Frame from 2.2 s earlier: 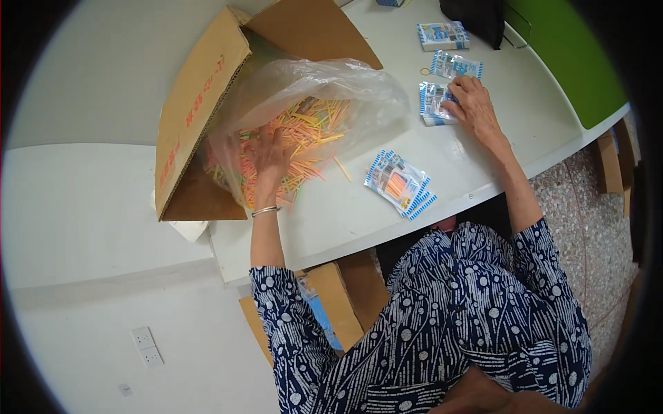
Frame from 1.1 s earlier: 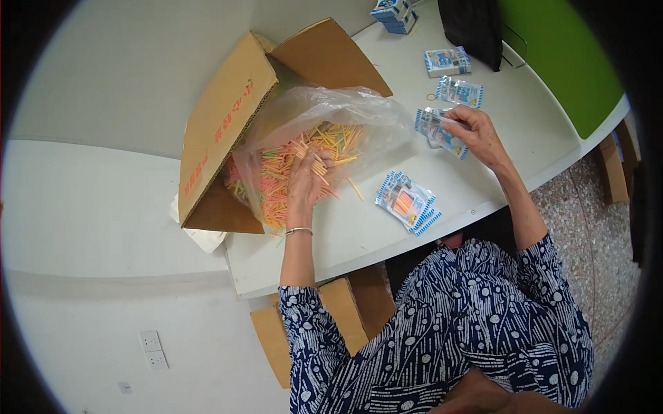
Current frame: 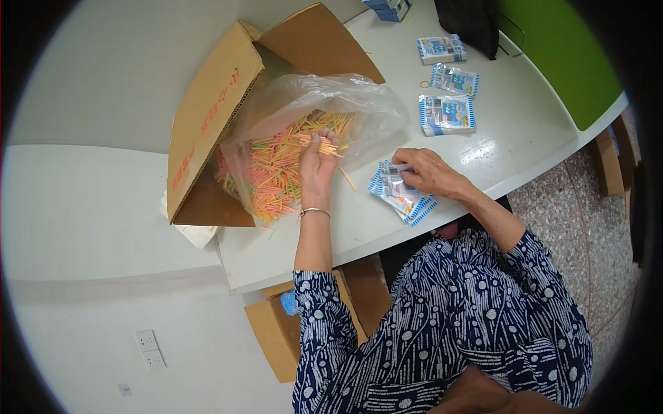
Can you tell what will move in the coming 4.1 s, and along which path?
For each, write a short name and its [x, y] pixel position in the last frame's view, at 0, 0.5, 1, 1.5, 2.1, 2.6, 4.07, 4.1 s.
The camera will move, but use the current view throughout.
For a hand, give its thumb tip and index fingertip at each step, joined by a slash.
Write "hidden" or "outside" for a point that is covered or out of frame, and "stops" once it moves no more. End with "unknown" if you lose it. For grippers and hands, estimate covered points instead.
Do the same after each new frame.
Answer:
blue and white plastic packet: [398, 186] [395, 163] [386, 162] [387, 169] [391, 175] [394, 174] [362, 147] [362, 148]
bunch of colored candy sticks: [322, 146] [335, 149] [338, 147] [333, 142] [342, 151] [351, 155] [362, 154] [361, 153]
left hand: [314, 130]/[318, 130] [318, 133]/[329, 134] [341, 137]/[352, 139] [317, 130]/[335, 127] [345, 140]/[360, 141] [358, 147]/[371, 147] [342, 135]/[343, 123] [344, 136]/[344, 124]
right hand: [408, 174]/[403, 166] [399, 160]/[391, 156] [385, 157]/[394, 159] [389, 162]/[395, 171] [392, 165]/[395, 174] [395, 167]/[391, 173] [354, 141]/[343, 138] [355, 141]/[345, 140]

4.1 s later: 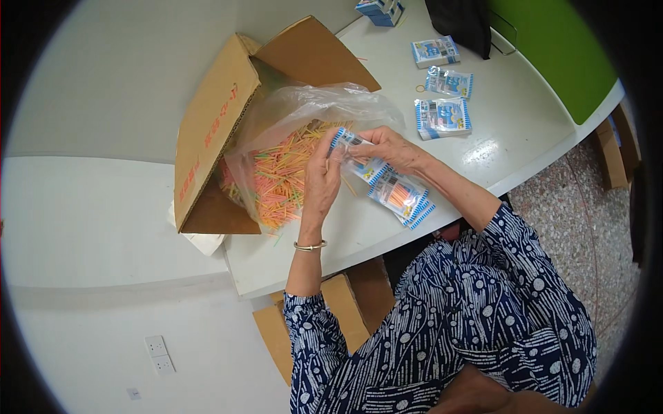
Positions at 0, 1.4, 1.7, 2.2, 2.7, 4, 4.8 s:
blue and white plastic packet: [357, 156] [384, 168] [380, 177] [391, 185] [404, 188] [402, 206] [402, 206]
blue and white plastic packet: [442, 116] [442, 116] [442, 116] [442, 116] [442, 116] [442, 116] [445, 94]
bunch of colored candy sticks: [357, 161] [389, 173] [386, 180] [392, 193] [407, 197] stops
left hand: [339, 146]/[339, 133] [335, 177]/[332, 164] [327, 156]/[321, 146] [375, 177]/[375, 170] [389, 185]/[379, 170] [301, 159]/[299, 151] [291, 148]/[282, 139]
right hand: [351, 150]/[341, 149] [388, 171]/[385, 174] [387, 178]/[384, 184] [388, 188]/[386, 192] [412, 168]/[417, 157] [446, 105]/[447, 100] [449, 91]/[450, 85]

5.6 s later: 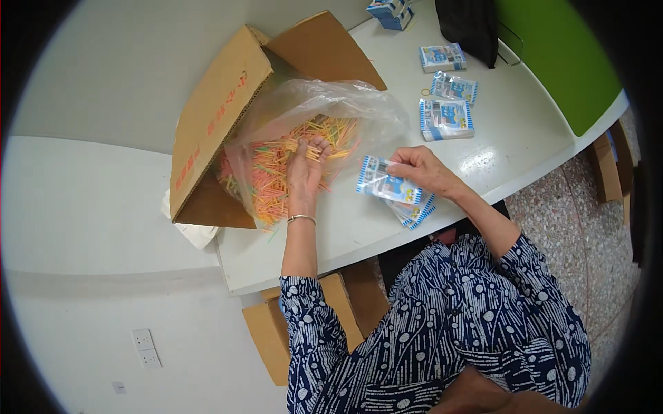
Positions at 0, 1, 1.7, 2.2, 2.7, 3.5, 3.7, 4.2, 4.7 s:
blue and white plastic packet: [391, 181] [390, 181] [398, 182] [399, 184] [404, 186] [399, 190] [399, 190] [406, 187] [396, 185]
bunch of colored candy sticks: [310, 150] [333, 157] [332, 158] [350, 163] [358, 173] [355, 171] [355, 171] [363, 175] [395, 184]
left hand: [302, 140]/[313, 137] [329, 148]/[339, 144] [328, 149]/[341, 144] [353, 155]/[363, 152] [365, 167]/[372, 164] [358, 165]/[365, 162] [359, 164]/[365, 161] [369, 171]/[376, 166] [378, 173]/[372, 154]
right hand: [390, 170]/[393, 175] [386, 171]/[391, 182] [396, 170]/[399, 182] [397, 173]/[396, 184] [400, 177]/[397, 187] [399, 182]/[397, 186] [399, 183]/[397, 189] [402, 180]/[397, 184] [394, 174]/[387, 174]

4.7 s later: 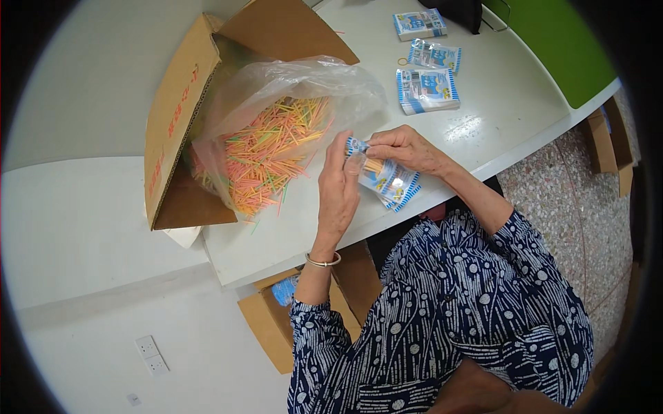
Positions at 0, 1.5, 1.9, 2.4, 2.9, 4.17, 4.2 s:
blue and white plastic packet: [374, 167] [397, 115] [428, 122] [415, 128] [396, 146] [386, 158] [382, 162]
bunch of colored candy sticks: [374, 166] [405, 119] [429, 125] [412, 136] [398, 152] [388, 169] [385, 170]
left hand: [353, 156]/[345, 135] [340, 159]/[343, 147] [367, 138]/[373, 130] [355, 125]/[359, 114] [352, 116]/[335, 96] [377, 157]/[362, 128] [375, 162]/[361, 136]
right hand: [372, 154]/[364, 154] [403, 122]/[399, 120] [426, 127]/[421, 126] [411, 139]/[407, 140] [400, 158]/[397, 155] [397, 152]/[392, 141] [399, 140]/[398, 125]

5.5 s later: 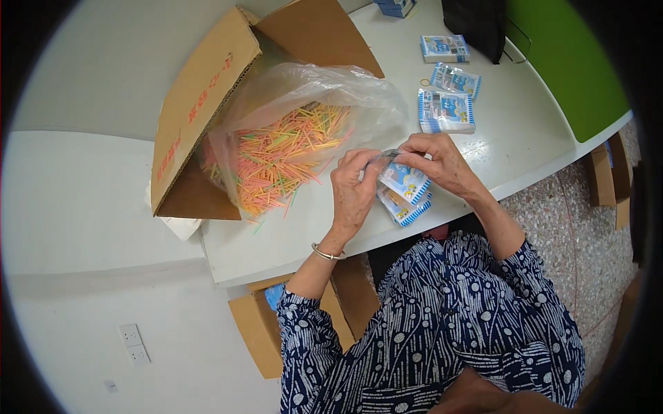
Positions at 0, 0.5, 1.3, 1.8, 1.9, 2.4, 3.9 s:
blue and white plastic packet: [401, 177] [383, 177] [380, 172] [380, 172] [379, 171] [359, 137] [362, 181]
bunch of colored candy sticks: hidden hidden hidden hidden hidden [302, 144] [308, 159]
left hand: [380, 163]/[381, 155] [363, 166]/[364, 160] [281, 146]/[277, 137] [282, 142]/[276, 127] [280, 141]/[274, 125] [307, 144]/[314, 147] [310, 151]/[318, 145]
right hand: [402, 160]/[404, 159] [382, 166]/[385, 165] [384, 162]/[393, 174] [385, 163]/[388, 173] [384, 161]/[386, 174] [363, 136]/[364, 150] [365, 173]/[362, 180]

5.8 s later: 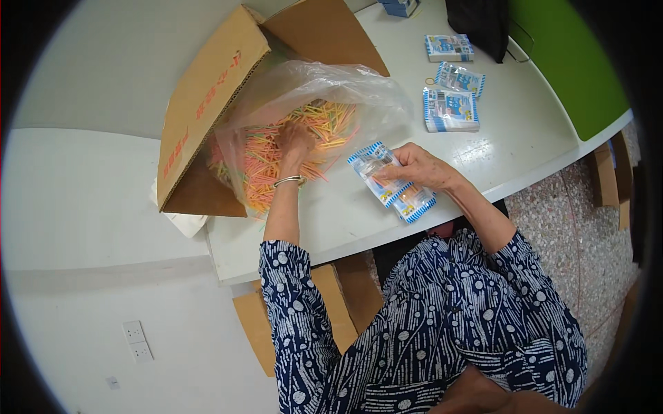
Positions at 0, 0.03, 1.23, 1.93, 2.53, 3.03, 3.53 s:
single yellow candy stick: hidden hidden [290, 120] [353, 139] hidden hidden hidden
left hand: [307, 136]/[301, 134] [304, 137]/[300, 134] [298, 126]/[299, 123] [360, 143]/[354, 128] [358, 146]/[368, 141] [368, 158]/[361, 140] [382, 164]/[374, 144]
right hand: [379, 176]/[384, 182] [379, 175]/[383, 181] [378, 167]/[378, 175] [377, 174]/[379, 181] [378, 173]/[377, 181] [379, 170]/[378, 176] [398, 160]/[401, 160]

